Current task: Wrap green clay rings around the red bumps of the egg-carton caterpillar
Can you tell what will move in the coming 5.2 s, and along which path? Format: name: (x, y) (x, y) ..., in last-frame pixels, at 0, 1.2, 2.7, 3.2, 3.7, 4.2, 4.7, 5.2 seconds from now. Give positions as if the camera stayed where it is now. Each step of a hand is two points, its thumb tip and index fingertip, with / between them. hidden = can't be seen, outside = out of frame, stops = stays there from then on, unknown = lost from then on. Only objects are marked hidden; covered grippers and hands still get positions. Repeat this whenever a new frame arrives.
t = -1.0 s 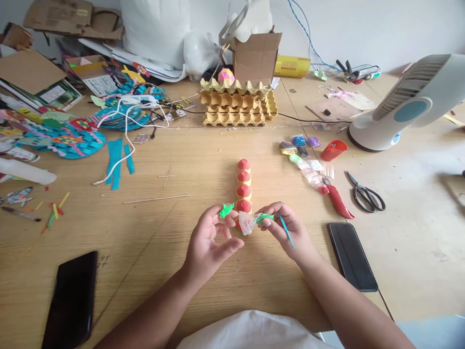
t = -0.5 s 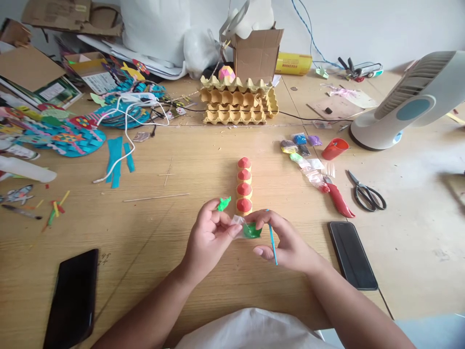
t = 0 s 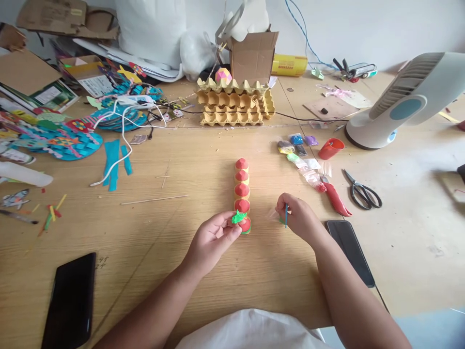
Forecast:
piece of green clay: (238, 218) (254, 226) (249, 237) (248, 239) (247, 241) (249, 242) (251, 243) (238, 238)
blue sculpting tool: (286, 216) (288, 243) (272, 259) (274, 249) (285, 240) (277, 243) (277, 245) (291, 236)
left hand: (239, 227)/(242, 215) (248, 239)/(251, 221) (244, 238)/(249, 234) (247, 240)/(249, 234) (246, 241)/(251, 233) (249, 245)/(258, 235) (248, 243)/(256, 233) (238, 238)/(240, 241)
right hand: (282, 210)/(281, 211) (257, 229)/(255, 233) (241, 251)/(252, 255) (245, 247)/(246, 252) (254, 236)/(249, 248) (248, 253)/(252, 244) (246, 253)/(249, 250) (262, 219)/(250, 236)

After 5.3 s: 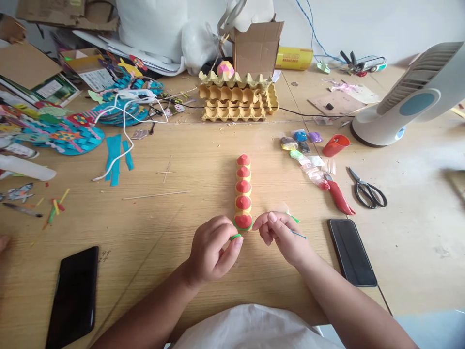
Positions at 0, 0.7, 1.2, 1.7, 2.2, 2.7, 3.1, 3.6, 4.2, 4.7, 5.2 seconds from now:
piece of green clay: (235, 237) (251, 232) (248, 234) (245, 237) (250, 235) (247, 235) (247, 233) (253, 232) (256, 234) (254, 230) (253, 230)
blue sculpting tool: (296, 233) (276, 246) (276, 249) (276, 251) (274, 250) (278, 251) (280, 249) (277, 247) stops
left hand: (237, 235)/(236, 245) (248, 235)/(252, 227) (246, 238)/(250, 237) (242, 239)/(245, 239) (243, 238)/(241, 242) (244, 237)/(236, 244) (245, 236)/(237, 244) (245, 235)/(251, 230) stops
right hand: (266, 213)/(252, 231) (244, 240)/(248, 244) (248, 238)/(261, 251) (249, 240)/(259, 250) (250, 238)/(256, 246) (252, 233)/(259, 246) (253, 233)/(257, 247) (249, 236)/(249, 238) (248, 239)/(248, 241) (247, 236)/(248, 234) (249, 236)/(249, 236)

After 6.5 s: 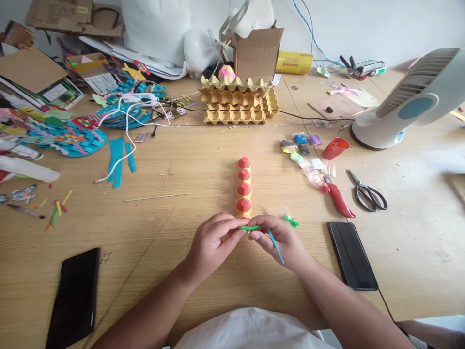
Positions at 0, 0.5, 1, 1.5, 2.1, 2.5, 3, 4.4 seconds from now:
piece of green clay: (249, 228) (246, 219) (244, 212) (243, 213) (248, 226) (255, 228) (258, 229) hidden
blue sculpting tool: (275, 245) (275, 232) (267, 223) (269, 225) (270, 238) (270, 239) (272, 240) (311, 208)
left hand: (242, 230)/(250, 223) (238, 220)/(242, 216) (236, 213)/(239, 209) (238, 215)/(237, 209) (244, 227)/(248, 223) (244, 228)/(250, 229) (242, 231)/(248, 232) (282, 217)/(286, 220)
right hand: (250, 234)/(247, 230) (252, 219)/(255, 219) (250, 214)/(251, 215) (251, 215)/(252, 215) (244, 231)/(248, 226) (245, 232)/(248, 230) (244, 233)/(250, 235) (293, 192)/(292, 197)

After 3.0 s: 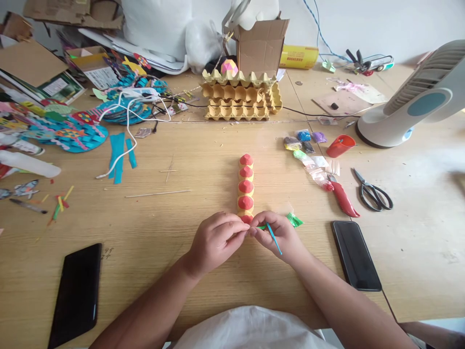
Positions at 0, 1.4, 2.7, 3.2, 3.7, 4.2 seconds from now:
piece of green clay: (260, 228) hidden (252, 224) stops
blue sculpting tool: (274, 238) (315, 207) (281, 240) (279, 243) (278, 244) (274, 244)
left hand: (244, 229)/(250, 230) (285, 216)/(288, 219) (245, 227)/(251, 222) (243, 226)/(248, 224) (245, 228)/(251, 219) (245, 228)/(251, 226)
right hand: (246, 231)/(251, 233) (296, 190)/(295, 195) (254, 235)/(249, 224) (254, 226)/(248, 226) (251, 227)/(250, 228) (250, 229)/(250, 232)

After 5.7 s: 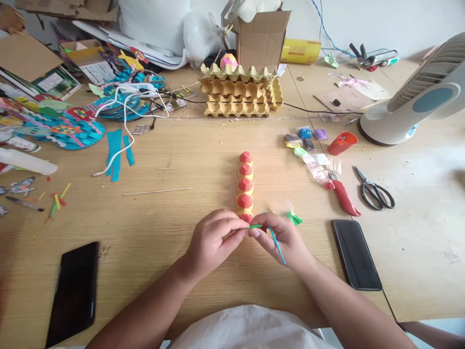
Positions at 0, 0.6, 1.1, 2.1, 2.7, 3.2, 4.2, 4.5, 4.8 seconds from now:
piece of green clay: (254, 227) (247, 211) (247, 209) (246, 209) (246, 209) (246, 207) (244, 207) (244, 208) (248, 215)
blue sculpting tool: (278, 245) (272, 226) (262, 224) (264, 219) (265, 218) (265, 217) (267, 220) (271, 219) (278, 227)
left hand: (247, 229)/(250, 228) (242, 212)/(242, 210) (239, 208)/(242, 207) (236, 207)/(238, 207) (235, 207)/(237, 207) (235, 206)/(237, 206) (235, 208)/(233, 201) (236, 206)/(225, 204) (237, 213)/(225, 207)
right hand: (249, 229)/(248, 232) (253, 211)/(251, 213) (254, 210)/(254, 213) (255, 210)/(255, 209) (258, 207)/(256, 207) (258, 205)/(255, 206) (256, 208)/(253, 206) (251, 210)/(252, 210) (257, 218)/(254, 214)

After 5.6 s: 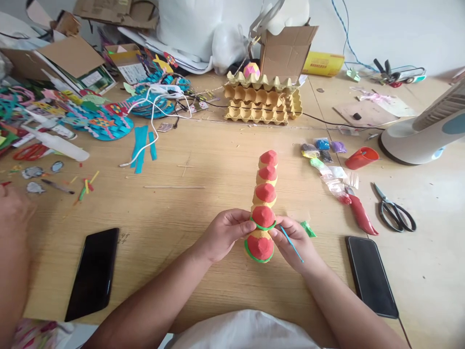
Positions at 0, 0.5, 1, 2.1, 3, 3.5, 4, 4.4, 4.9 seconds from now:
blue sculpting tool: (291, 243) (293, 245) (291, 248) (291, 250) (296, 237) (301, 238) (292, 239) (293, 242) (294, 243)
left hand: (256, 223)/(260, 223) (255, 226)/(261, 225) (252, 222)/(255, 225) (246, 218)/(259, 216) (254, 224)/(259, 220) (255, 226)/(259, 220) (256, 225)/(259, 219) (257, 231)/(263, 224) (256, 230)/(261, 226)
right hand: (269, 230)/(265, 227) (271, 233)/(265, 228) (269, 235)/(263, 232) (270, 233)/(265, 232) (277, 222)/(272, 229) (281, 220)/(276, 228) (272, 231)/(270, 226) (271, 232)/(273, 231) (271, 232)/(274, 232)

